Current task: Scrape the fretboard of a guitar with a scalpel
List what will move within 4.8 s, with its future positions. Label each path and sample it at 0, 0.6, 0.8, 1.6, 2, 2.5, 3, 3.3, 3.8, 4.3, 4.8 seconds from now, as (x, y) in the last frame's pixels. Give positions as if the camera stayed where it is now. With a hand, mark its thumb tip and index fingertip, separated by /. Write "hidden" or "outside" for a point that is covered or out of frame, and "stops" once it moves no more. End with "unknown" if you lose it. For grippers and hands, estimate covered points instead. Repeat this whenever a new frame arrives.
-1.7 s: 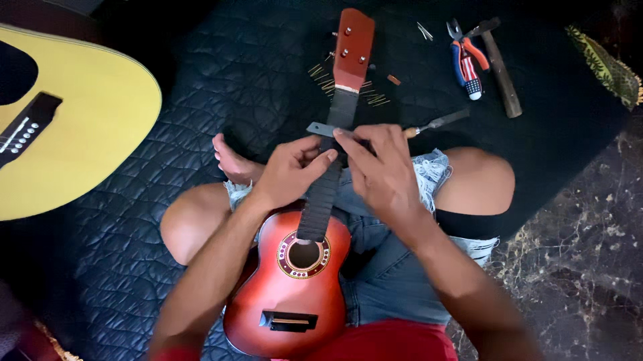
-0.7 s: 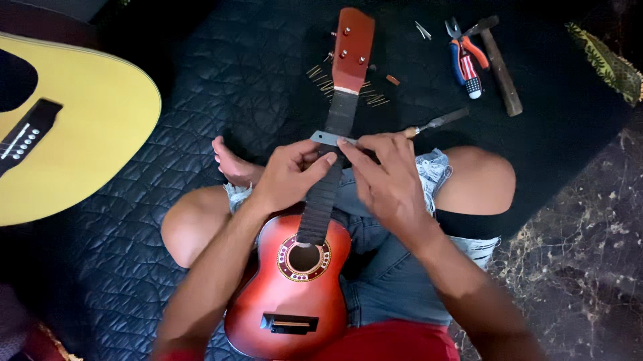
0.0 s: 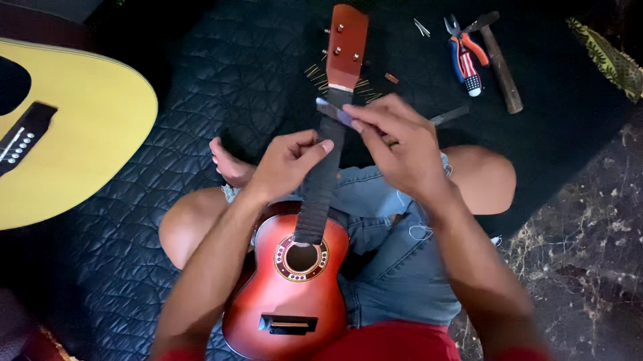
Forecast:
flat metal scalpel blade: (337, 112) (326, 121) (326, 116) (325, 121) (323, 123) (322, 122) (322, 122) (321, 122) (319, 130) (320, 135) (316, 132)
right hand: (358, 123)/(344, 108) (350, 126)/(331, 114) (352, 121)/(334, 112) (348, 123)/(330, 113) (349, 123)/(329, 112) (345, 125)/(328, 111) (344, 126)/(329, 114) (345, 123)/(327, 115) (344, 141)/(327, 131) (342, 150)/(326, 138) (339, 147)/(321, 138)

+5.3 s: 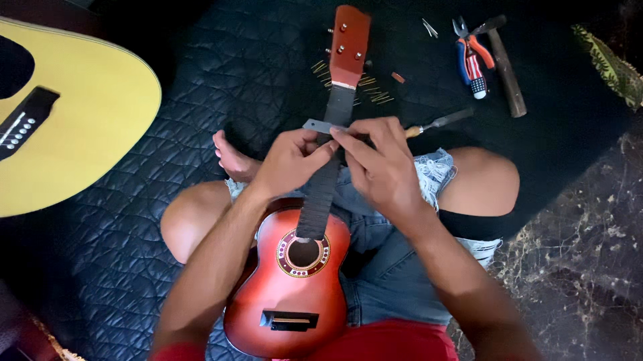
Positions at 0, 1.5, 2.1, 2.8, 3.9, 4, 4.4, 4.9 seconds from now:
flat metal scalpel blade: (325, 127) (329, 130) (331, 131) (330, 131) (330, 131) (330, 126) (328, 131) (325, 143)
right hand: (348, 143)/(334, 134) (354, 135)/(332, 124) (356, 134)/(336, 123) (354, 133)/(334, 124) (352, 133)/(333, 124) (355, 126)/(332, 115) (349, 132)/(331, 124) (347, 154)/(333, 149)

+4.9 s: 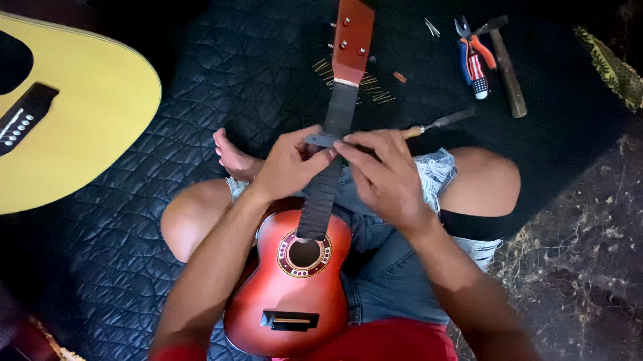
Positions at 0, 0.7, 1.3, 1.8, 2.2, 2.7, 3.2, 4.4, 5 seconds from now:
flat metal scalpel blade: (328, 141) (326, 141) (326, 139) (327, 140) (326, 143) (338, 119) (331, 125) (323, 146) (326, 140)
right hand: (350, 153)/(335, 147) (352, 158)/(331, 149) (349, 155)/(331, 146) (350, 155)/(333, 148) (349, 157)/(330, 152) (359, 130)/(345, 118) (354, 124)/(338, 118) (349, 160)/(329, 154) (351, 154)/(329, 147)

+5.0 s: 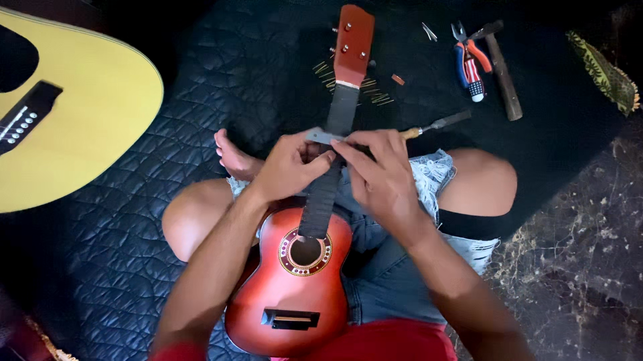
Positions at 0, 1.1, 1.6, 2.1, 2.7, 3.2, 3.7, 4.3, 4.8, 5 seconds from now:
left hand: (333, 152)/(327, 160) (332, 157)/(325, 160) (336, 156)/(340, 145) (335, 158)/(335, 152) (336, 156)/(338, 156) (335, 157)/(337, 151) (336, 157)/(339, 153) (331, 158)/(333, 152) stops
right hand: (352, 153)/(330, 145) (356, 137)/(340, 129) (355, 140)/(337, 132) (355, 140)/(335, 132) (355, 140)/(339, 133) (353, 140)/(337, 132) (355, 141)/(337, 134) (353, 155)/(338, 146) (352, 166)/(333, 159) (348, 168)/(329, 161)

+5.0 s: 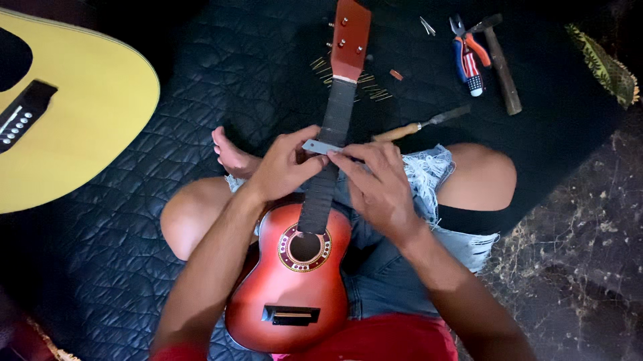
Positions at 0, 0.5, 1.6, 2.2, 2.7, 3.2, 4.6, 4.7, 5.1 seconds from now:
flat metal scalpel blade: (323, 147) (324, 149) (324, 150) (325, 148) (324, 146) (324, 145) (329, 132) stops
right hand: (347, 165)/(328, 159) (347, 166)/(329, 157) (347, 166)/(329, 160) (350, 162)/(328, 152) (347, 162)/(328, 154) (344, 159)/(330, 152) (354, 134)/(334, 126) stops

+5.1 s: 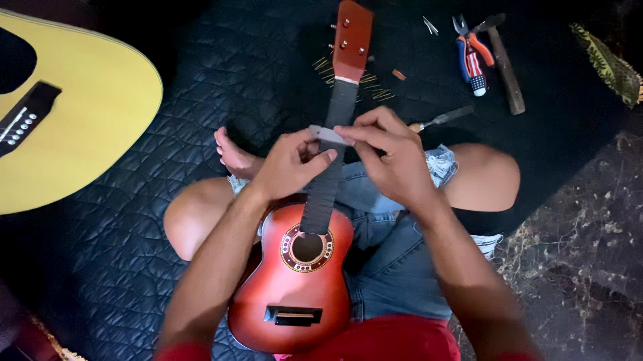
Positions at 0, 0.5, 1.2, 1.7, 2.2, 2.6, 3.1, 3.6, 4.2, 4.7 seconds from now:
flat metal scalpel blade: (331, 135) (367, 131) (344, 136) (331, 121) (333, 109) (336, 94) (334, 85) (326, 112) (326, 114) (323, 123)
left hand: (332, 153)/(323, 160) (324, 129)/(323, 150) (318, 139)/(333, 139) (318, 147)/(331, 146) (322, 152)/(335, 142) (339, 174)/(342, 141) (333, 162)/(339, 164) (334, 161)/(340, 166) (335, 159)/(306, 173) (335, 160)/(316, 178)
right hand: (354, 134)/(336, 129) (372, 147)/(372, 124) (357, 151)/(352, 134) (343, 132)/(335, 115) (347, 120)/(337, 99) (353, 98)/(340, 85) (345, 82)/(336, 75) (335, 105)/(336, 112) (335, 110)/(339, 124) (332, 115)/(331, 127)

